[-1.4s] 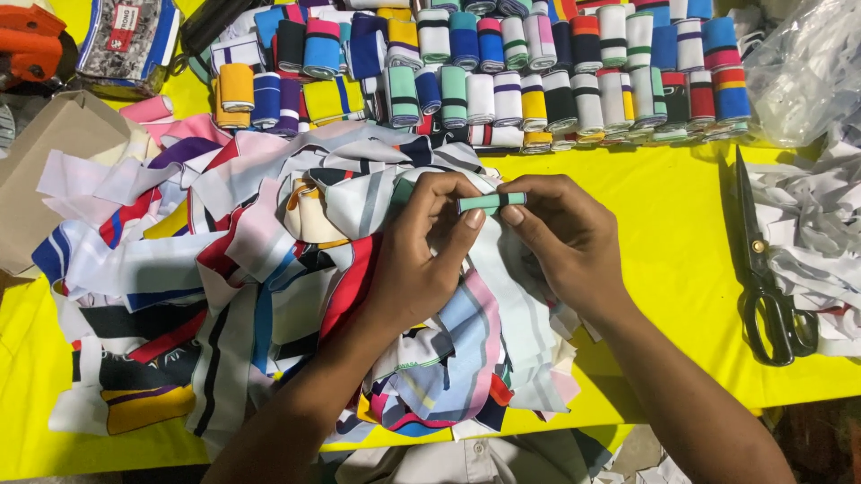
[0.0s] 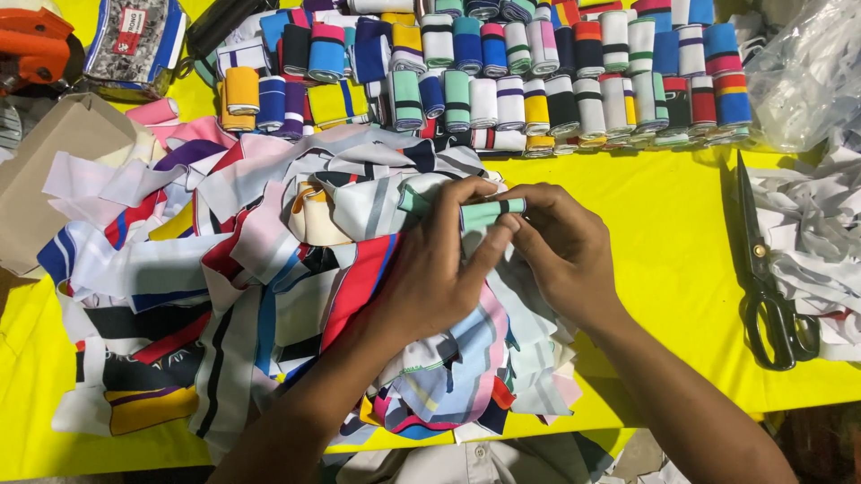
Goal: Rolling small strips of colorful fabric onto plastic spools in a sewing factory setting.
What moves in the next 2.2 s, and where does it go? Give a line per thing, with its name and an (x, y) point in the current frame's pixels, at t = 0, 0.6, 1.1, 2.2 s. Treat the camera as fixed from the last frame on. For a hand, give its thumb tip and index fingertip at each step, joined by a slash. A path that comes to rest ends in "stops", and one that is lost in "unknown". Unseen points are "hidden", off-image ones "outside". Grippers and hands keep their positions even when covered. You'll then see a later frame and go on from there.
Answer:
left hand: (505, 225)/(494, 185) (480, 216)/(482, 196) (458, 209)/(483, 178) (478, 217)/(489, 201)
right hand: (510, 225)/(501, 195) (515, 221)/(509, 187) (537, 220)/(515, 201) (513, 214)/(506, 187)

